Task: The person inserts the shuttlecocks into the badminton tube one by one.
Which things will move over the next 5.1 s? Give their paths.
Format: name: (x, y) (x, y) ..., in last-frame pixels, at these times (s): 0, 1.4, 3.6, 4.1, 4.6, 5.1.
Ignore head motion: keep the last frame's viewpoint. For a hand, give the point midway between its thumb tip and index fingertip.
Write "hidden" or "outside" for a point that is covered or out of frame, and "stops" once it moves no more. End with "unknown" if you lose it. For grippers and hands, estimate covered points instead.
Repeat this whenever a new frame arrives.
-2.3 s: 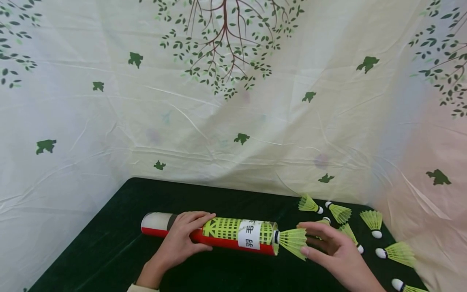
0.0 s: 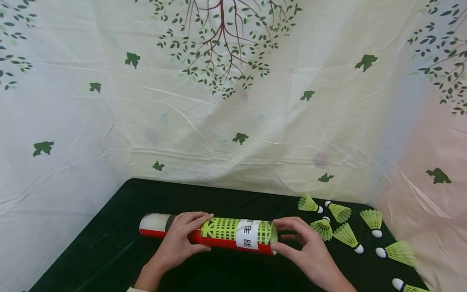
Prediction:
yellow shuttlecock: (348, 238) (348, 238) (351, 233) (344, 222) (311, 223) (291, 225)
right hand: (274, 232) (333, 223) (356, 234) (351, 223) (308, 221) (285, 225)

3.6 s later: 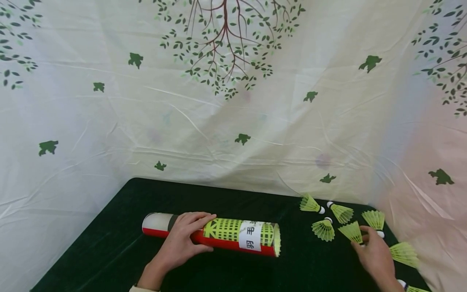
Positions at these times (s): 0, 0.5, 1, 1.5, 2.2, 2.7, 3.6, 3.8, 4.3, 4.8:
yellow shuttlecock: (354, 234) (348, 223) (314, 224) (295, 226) (296, 230) (290, 233) (283, 237) (283, 237) (280, 236) (278, 235)
right hand: (358, 234) (353, 224) (311, 221) (288, 225) (289, 230) (299, 226) (293, 229) (291, 231) (283, 231) (277, 232)

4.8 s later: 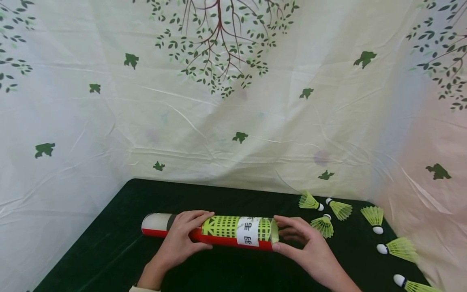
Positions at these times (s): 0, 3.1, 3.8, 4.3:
yellow shuttlecock: (412, 286) (399, 272) (323, 241) (287, 236)
right hand: (275, 229) (412, 265) (332, 235) (294, 230)

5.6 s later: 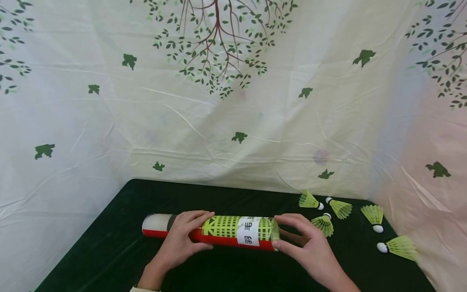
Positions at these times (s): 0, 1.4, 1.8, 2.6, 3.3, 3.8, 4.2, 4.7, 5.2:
yellow shuttlecock: (323, 224) (323, 224) (323, 224) (323, 224) (323, 224) (325, 223) (329, 224) (327, 218) (314, 218)
right hand: (275, 228) (278, 229) (295, 224) (333, 221) (334, 226) (336, 228) (341, 228) (337, 222) (327, 219)

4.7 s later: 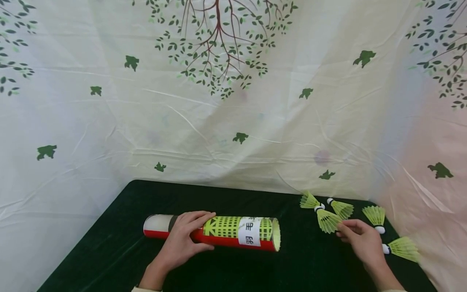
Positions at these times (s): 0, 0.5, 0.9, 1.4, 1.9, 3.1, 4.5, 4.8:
yellow shuttlecock: (328, 219) (315, 218) (302, 226) (300, 233) (290, 243) (282, 235) (283, 241) (281, 240)
right hand: (339, 223) (328, 220) (317, 224) (314, 227) (300, 233) (291, 223) (280, 234) (280, 234)

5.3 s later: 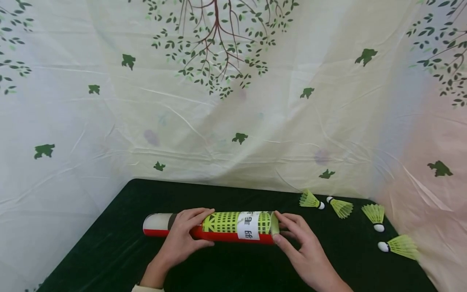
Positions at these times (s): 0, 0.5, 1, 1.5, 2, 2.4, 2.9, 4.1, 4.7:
red and green shuttlecock tube: (211, 225) (212, 228) (209, 238) (210, 244) (211, 236) (212, 230) hidden (211, 233) (211, 232)
yellow shuttlecock: (399, 247) (399, 247) (399, 247) (399, 247) (399, 247) (396, 253) (384, 254) (350, 257) (321, 251)
left hand: (215, 226) (216, 228) (214, 239) (215, 244) (216, 236) (217, 230) unknown
right hand: (273, 223) (277, 225) (316, 247) (387, 249) (405, 256) (404, 250) (397, 255) (361, 236) (335, 228)

